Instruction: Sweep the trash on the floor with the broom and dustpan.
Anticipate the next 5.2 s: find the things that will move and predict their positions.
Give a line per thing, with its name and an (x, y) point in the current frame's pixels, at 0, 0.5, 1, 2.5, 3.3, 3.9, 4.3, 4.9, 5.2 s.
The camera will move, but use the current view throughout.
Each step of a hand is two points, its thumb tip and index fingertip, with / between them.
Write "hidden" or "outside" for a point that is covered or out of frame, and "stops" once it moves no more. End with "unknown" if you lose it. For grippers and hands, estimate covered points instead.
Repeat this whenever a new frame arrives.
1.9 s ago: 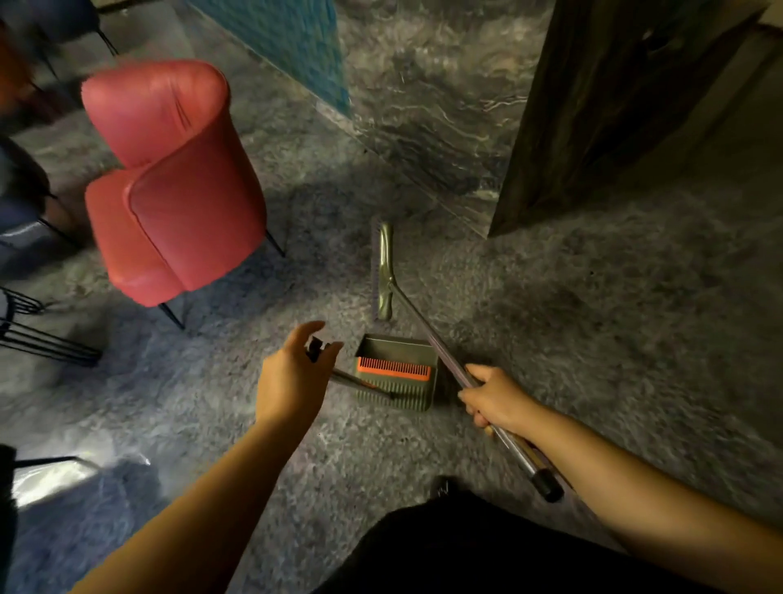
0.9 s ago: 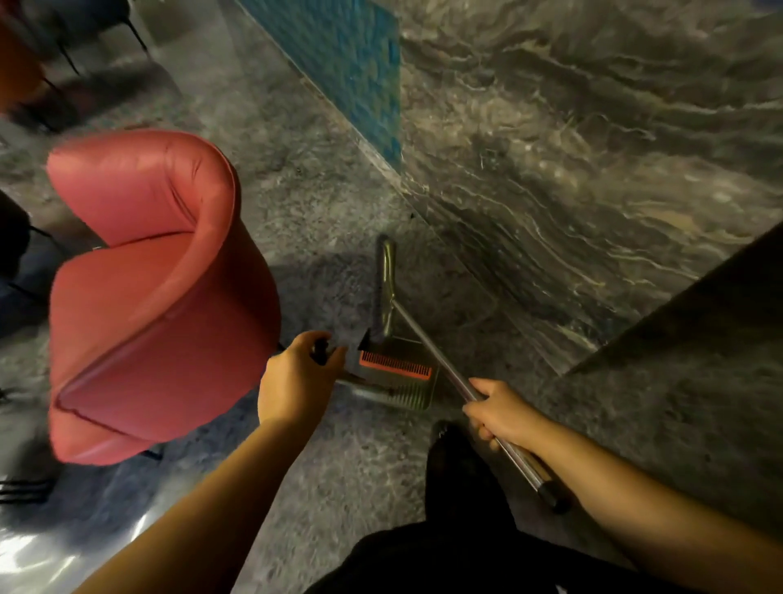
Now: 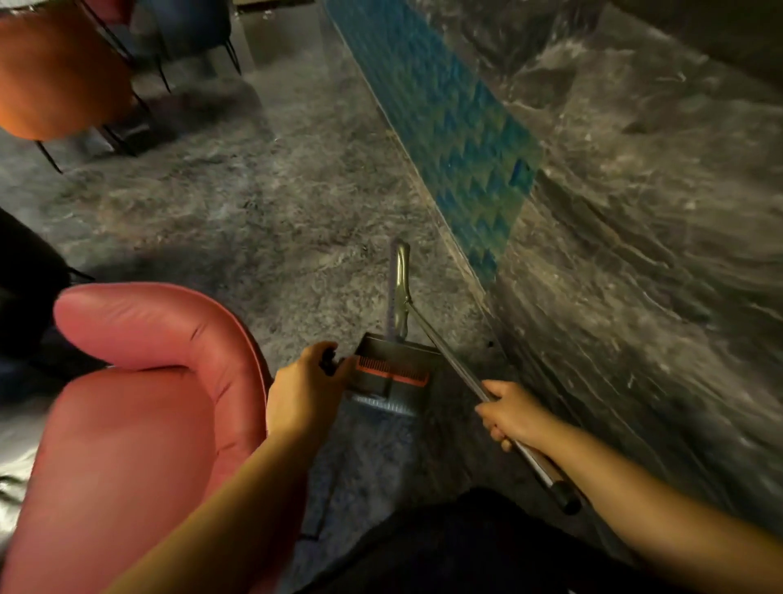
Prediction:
broom with metal handle: (443, 347) (399, 191) (330, 101) outside outside outside outside stops
green dustpan with orange comb: (391, 375) (359, 198) (300, 97) outside outside outside outside outside outside
left hand: (351, 352)/(332, 339) (316, 172)/(301, 175) (266, 76)/(256, 82) outside outside outside outside outside outside
right hand: (479, 408)/(473, 386) (420, 217)/(415, 217) (349, 119)/(348, 121) outside outside outside outside outside outside

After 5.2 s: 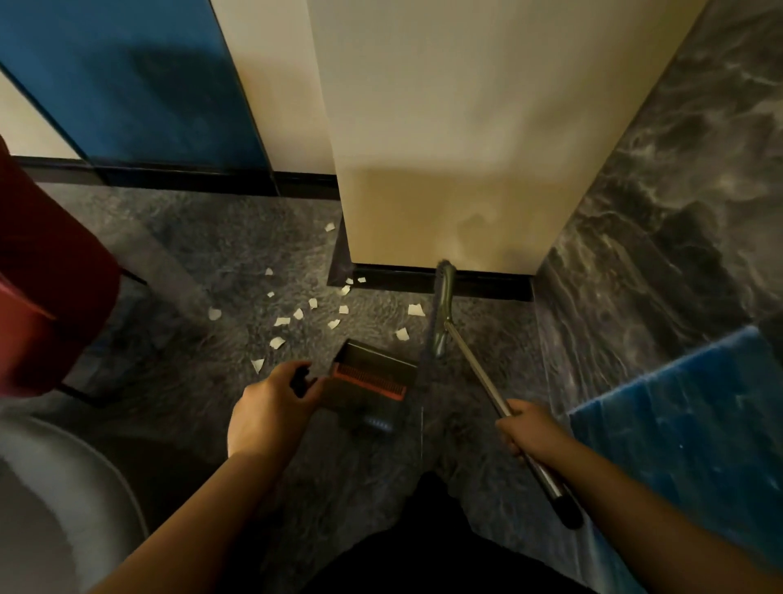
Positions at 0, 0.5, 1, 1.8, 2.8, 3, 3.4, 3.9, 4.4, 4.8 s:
broom with metal handle: (475, 365) (460, 277) (431, 256) (383, 273) (348, 277) (351, 265) (351, 236) (346, 248) (342, 262) (328, 269)
green dustpan with orange comb: (369, 385) (363, 277) (349, 241) (334, 250) (312, 255) (304, 257) (286, 259) (284, 245) (284, 247) (281, 251)
left hand: (323, 375)/(307, 357) (327, 273)/(316, 263) (321, 248)/(313, 243) (318, 244)/(314, 239) (293, 256)/(286, 252) (277, 261)/(268, 256) (257, 253)/(247, 254) stops
right hand: (504, 425)/(495, 420) (484, 310)/(481, 310) (451, 273)/(454, 274) (409, 292)/(405, 287) (380, 289)/(373, 292) (382, 274)/(375, 274) (373, 241)/(373, 242) (369, 256)/(366, 257) (376, 270)/(374, 268) (353, 270)/(352, 271)

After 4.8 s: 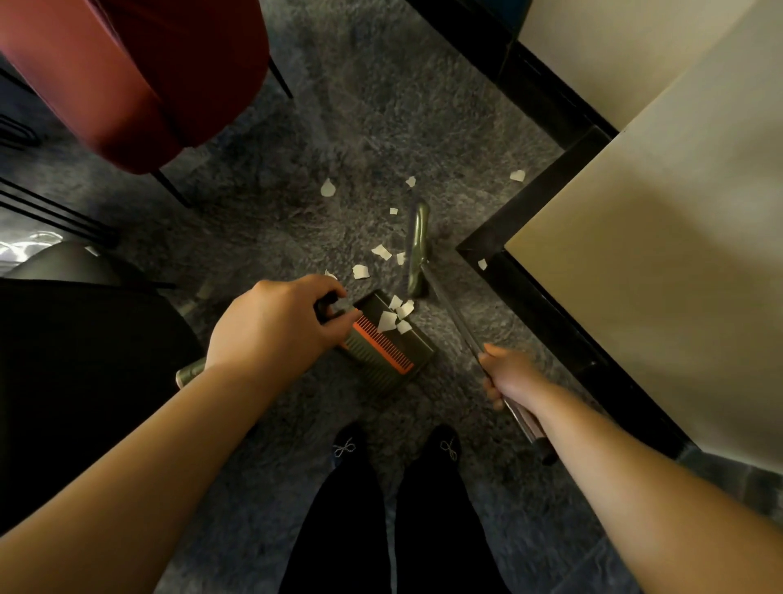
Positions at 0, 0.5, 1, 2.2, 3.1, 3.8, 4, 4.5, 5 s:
broom with metal handle: (455, 316) (456, 337) (426, 368) (432, 323) (428, 336) (410, 367) (405, 340) (370, 272) (343, 250)
green dustpan with orange comb: (384, 342) (373, 350) (342, 374) (315, 363) (329, 370) (325, 380) (293, 385) (235, 326) (245, 262)
left hand: (354, 310)/(339, 292) (345, 319)/(332, 306) (324, 350)/(314, 331) (279, 347)/(274, 327) (301, 345)/(294, 324) (293, 357)/(286, 337) (256, 353)/(241, 338) (193, 307)/(179, 294) (212, 253)/(196, 251)
right hand: (483, 356)/(483, 343) (487, 391)/(486, 373) (461, 437)/(463, 416) (452, 374)/(457, 349) (446, 387)/(452, 359) (438, 429)/(444, 394) (433, 400)/(441, 365) (403, 320)/(409, 291) (376, 277)/(375, 259)

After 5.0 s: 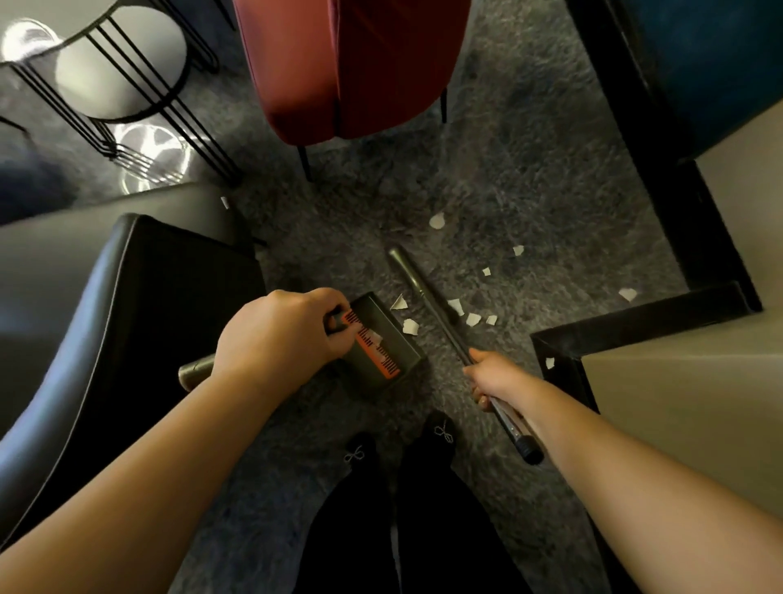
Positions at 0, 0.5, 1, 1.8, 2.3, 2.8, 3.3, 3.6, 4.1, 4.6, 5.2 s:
broom with metal handle: (445, 326) (420, 366) (422, 351) (429, 338) (412, 372) (404, 343) (425, 355) (423, 368) (426, 367) (407, 382) (419, 362)
green dustpan with orange comb: (377, 343) (357, 356) (343, 368) (347, 375) (341, 371) (337, 367) (335, 375) (337, 378) (338, 383) (337, 379) (331, 376)
left hand: (355, 324)/(339, 310) (341, 327)/(328, 309) (324, 345)/(313, 328) (329, 347)/(319, 329) (316, 333)/(307, 317) (317, 336)/(307, 320) (316, 337)/(307, 323) (323, 335)/(313, 321) (317, 343)/(307, 327) (328, 338)/(320, 323) (314, 338)/(307, 323)
right hand: (466, 371)/(470, 347) (455, 421)/(458, 391) (428, 396)/(439, 371) (443, 391)/(454, 363) (443, 440)/(449, 406) (426, 392)/(435, 367) (451, 422)/(457, 389) (440, 424)/(451, 399) (448, 442)/(458, 409) (423, 441)/(420, 421) (432, 424)/(440, 396)

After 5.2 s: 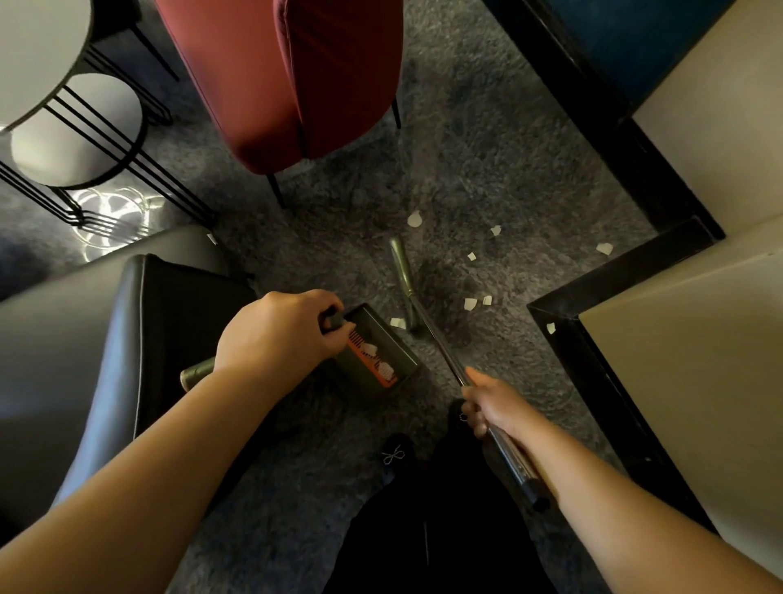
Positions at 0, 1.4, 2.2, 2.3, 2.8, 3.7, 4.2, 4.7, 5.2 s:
broom with metal handle: (439, 339) (585, 290) (515, 284) (517, 281) (567, 282) (585, 278) (640, 227) (702, 197) (681, 202)
green dustpan with orange comb: (372, 354) (510, 277) (515, 235) (513, 236) (531, 233) (580, 223) (591, 175) (668, 105) (709, 72)
white paper scraps: (471, 300) (471, 300) (471, 300) (471, 300) (471, 300) (580, 215) (593, 168) (669, 98) (710, 66)
left hand: (349, 322)/(338, 311) (488, 239)/(474, 230) (507, 193)/(492, 185) (508, 193)/(494, 187) (519, 198)/(509, 189) (566, 182)/(545, 173) (558, 142)/(540, 134) (630, 76)/(609, 68) (654, 60)/(639, 48)
right hand: (466, 391)/(466, 367) (601, 334)/(605, 320) (544, 334)/(541, 321) (549, 329)/(545, 315) (578, 333)/(576, 314) (592, 319)/(585, 308) (643, 264)/(650, 252) (696, 231)/(696, 226) (678, 225)/(681, 225)

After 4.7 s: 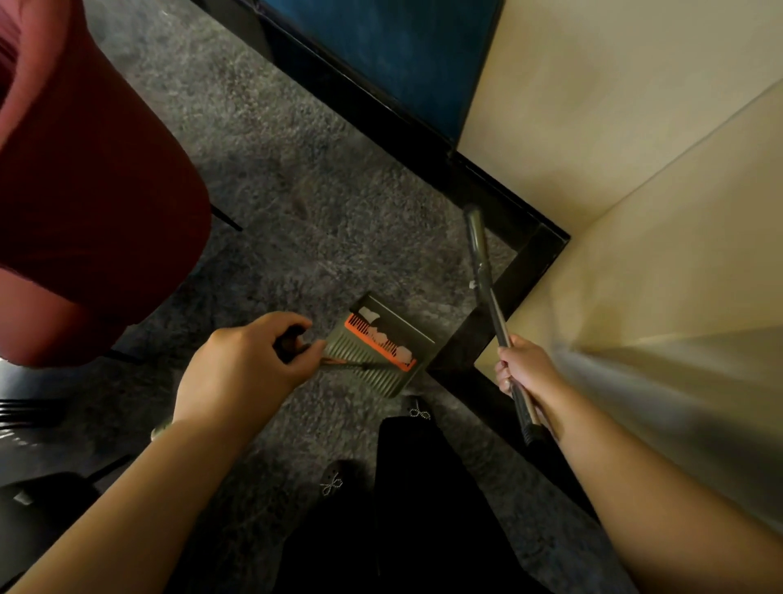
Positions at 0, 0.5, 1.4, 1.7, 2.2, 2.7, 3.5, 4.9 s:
broom with metal handle: (495, 314) (491, 295) (355, 350) (334, 350) (315, 335) (333, 346) (329, 374) (309, 362)
green dustpan with orange comb: (380, 344) (414, 282) (256, 394) (211, 431) (196, 429) (208, 422) (211, 422) (190, 441)
white paper scraps: (379, 336) (412, 277) (255, 385) (210, 422) (196, 421) (207, 415) (217, 416) (202, 429)
left hand: (324, 341)/(310, 316) (348, 303)/(334, 283) (178, 426)/(162, 408) (130, 468)/(111, 454) (125, 472)/(107, 462) (149, 456)/(134, 448) (163, 439)/(149, 425) (134, 453)/(114, 437)
right hand: (500, 351)/(500, 344) (494, 326)/(501, 313) (375, 381)/(380, 358) (364, 378)/(365, 353) (340, 351)/(332, 329) (380, 368)/(369, 343) (363, 391)/(360, 369) (351, 399)/(356, 371)

